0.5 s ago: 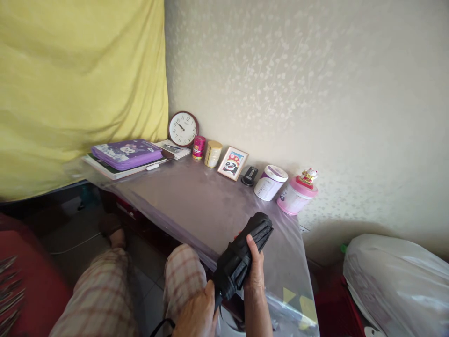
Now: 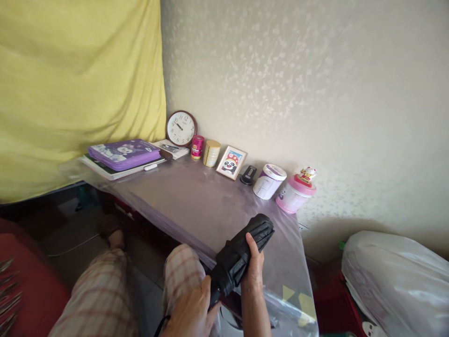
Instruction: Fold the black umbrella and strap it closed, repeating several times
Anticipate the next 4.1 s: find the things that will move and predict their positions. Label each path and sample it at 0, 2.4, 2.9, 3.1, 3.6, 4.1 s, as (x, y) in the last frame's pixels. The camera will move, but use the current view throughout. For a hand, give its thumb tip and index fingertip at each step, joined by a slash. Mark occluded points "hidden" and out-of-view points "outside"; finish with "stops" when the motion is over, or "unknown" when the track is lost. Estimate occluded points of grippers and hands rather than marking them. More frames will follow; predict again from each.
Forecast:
black folding umbrella: (240, 256) (247, 273) (246, 271) (247, 271) (226, 260) (216, 255)
right hand: (249, 235)/(250, 232) (229, 270)/(229, 252) unknown

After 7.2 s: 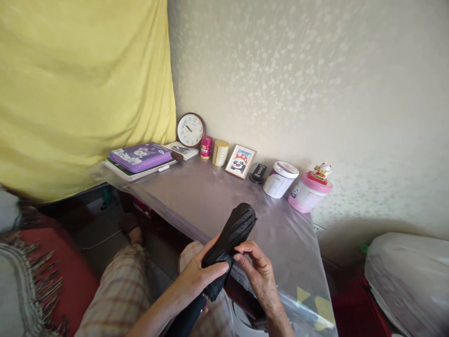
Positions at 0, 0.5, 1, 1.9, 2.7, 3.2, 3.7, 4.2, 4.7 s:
black folding umbrella: (223, 253) (223, 254) (224, 255) (238, 259) (239, 262) (233, 234) stops
left hand: (226, 263)/(222, 235) (226, 266)/(222, 237) (225, 259)/(219, 242) (226, 295)/(217, 249) (229, 298)/(214, 257) (219, 263)/(218, 233) (218, 264)/(220, 235) stops
right hand: (237, 256)/(237, 254) (235, 254)/(237, 256) (244, 249)/(241, 248) (254, 226)/(253, 224) (258, 230)/(249, 230) (257, 233)/(256, 229) (240, 235)/(240, 230) (234, 233)/(240, 231) (236, 230)/(238, 234)

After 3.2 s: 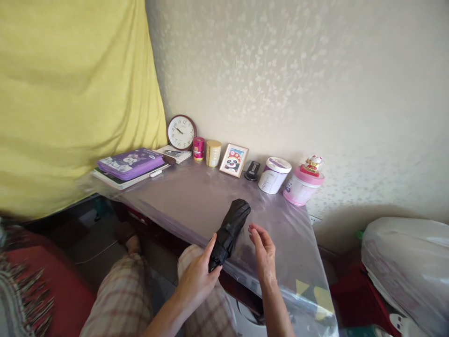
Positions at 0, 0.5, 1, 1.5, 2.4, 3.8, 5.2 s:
black folding umbrella: (229, 234) (231, 233) (230, 232) (230, 233) (230, 234) (220, 226) (217, 212)
left hand: (217, 264)/(214, 235) (216, 266)/(216, 236) (217, 267)/(218, 238) (218, 267)/(218, 237) (217, 268)/(216, 237) (201, 257)/(205, 228) (194, 245)/(195, 234)
right hand: (253, 231)/(252, 227) (236, 235)/(236, 229) (230, 233)/(236, 231) (232, 230)/(234, 234) (236, 230)/(234, 235) (243, 234)/(235, 228) (262, 242)/(255, 241)

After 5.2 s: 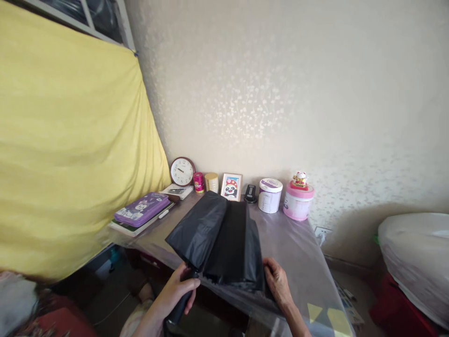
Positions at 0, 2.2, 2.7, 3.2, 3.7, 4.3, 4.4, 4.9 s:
black folding umbrella: (219, 243) (234, 255) (241, 270) (244, 272) (239, 262) (238, 265) (239, 268) (244, 273)
left hand: (200, 280)/(201, 269) (215, 282)/(212, 285) (221, 299)/(221, 276) (218, 311)/(216, 278) (211, 301)/(216, 275) (211, 306)/(215, 274) (212, 305)/(215, 274) (213, 303)/(211, 277)

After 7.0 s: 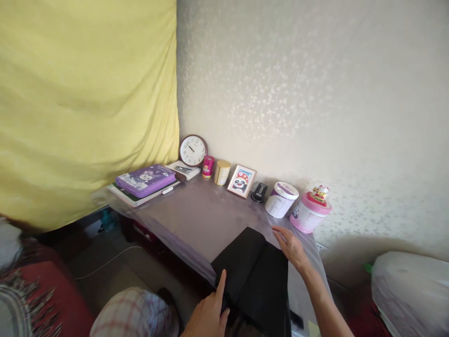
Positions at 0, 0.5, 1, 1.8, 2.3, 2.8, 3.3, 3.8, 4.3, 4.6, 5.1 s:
black folding umbrella: (253, 279) (252, 278) (248, 267) (244, 266) (244, 266) (243, 265) (243, 267) (243, 268) (244, 267) stops
left hand: (224, 310)/(222, 271) (222, 305)/(221, 270) (220, 289)/(219, 257) (220, 288)/(220, 259) (220, 287)/(223, 254) (220, 286)/(231, 264) (220, 287)/(228, 261) (220, 288)/(225, 262) stops
right hand: (274, 233)/(270, 229) (292, 284)/(280, 273) (277, 262)/(268, 260) (236, 229)/(231, 228) (231, 232)/(227, 232) (236, 239)/(232, 241) (249, 231)/(245, 227) (238, 234)/(235, 234) (234, 238)/(230, 238) (255, 227)/(251, 224) (284, 275)/(275, 265)

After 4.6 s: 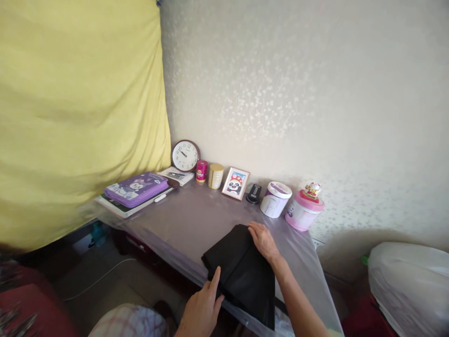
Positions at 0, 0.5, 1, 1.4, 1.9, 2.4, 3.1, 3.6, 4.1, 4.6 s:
right hand: (250, 228)/(246, 226) (281, 276)/(271, 266) (271, 283)/(263, 282) (252, 245)/(247, 242) (226, 233)/(223, 234) (222, 238)/(219, 240) (220, 239)/(218, 241) (236, 244)/(232, 241) (229, 242)/(227, 239) (234, 243)/(231, 241)

